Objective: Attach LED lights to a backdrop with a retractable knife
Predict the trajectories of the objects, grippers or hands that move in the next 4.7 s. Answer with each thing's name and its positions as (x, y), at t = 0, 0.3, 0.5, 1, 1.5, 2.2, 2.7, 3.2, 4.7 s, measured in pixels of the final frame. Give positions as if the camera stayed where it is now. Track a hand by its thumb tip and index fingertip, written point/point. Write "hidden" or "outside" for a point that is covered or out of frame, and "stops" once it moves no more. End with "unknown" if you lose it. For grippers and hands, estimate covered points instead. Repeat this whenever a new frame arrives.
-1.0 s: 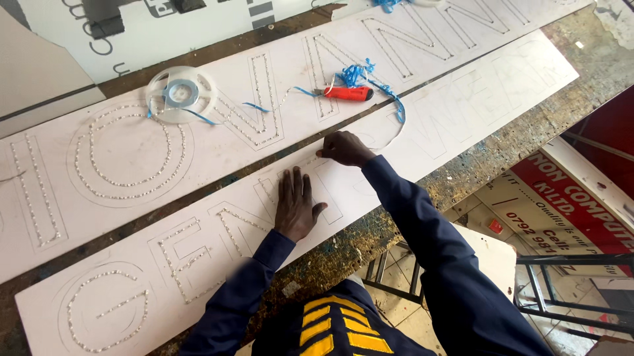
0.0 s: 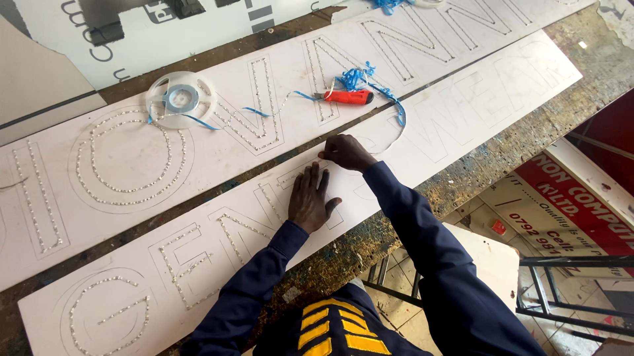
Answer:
white LED strip: (392, 142) (392, 142) (393, 143) (393, 143) (395, 142) (390, 140) (375, 141) (385, 146) (391, 154)
left hand: (343, 200)/(326, 171) (342, 199)/(326, 171) (341, 199)/(326, 171) (341, 197)/(327, 170) (281, 178)/(283, 172) (276, 182)/(277, 177) (277, 182)/(279, 182) (283, 181)/(284, 181) (279, 179)/(280, 172)

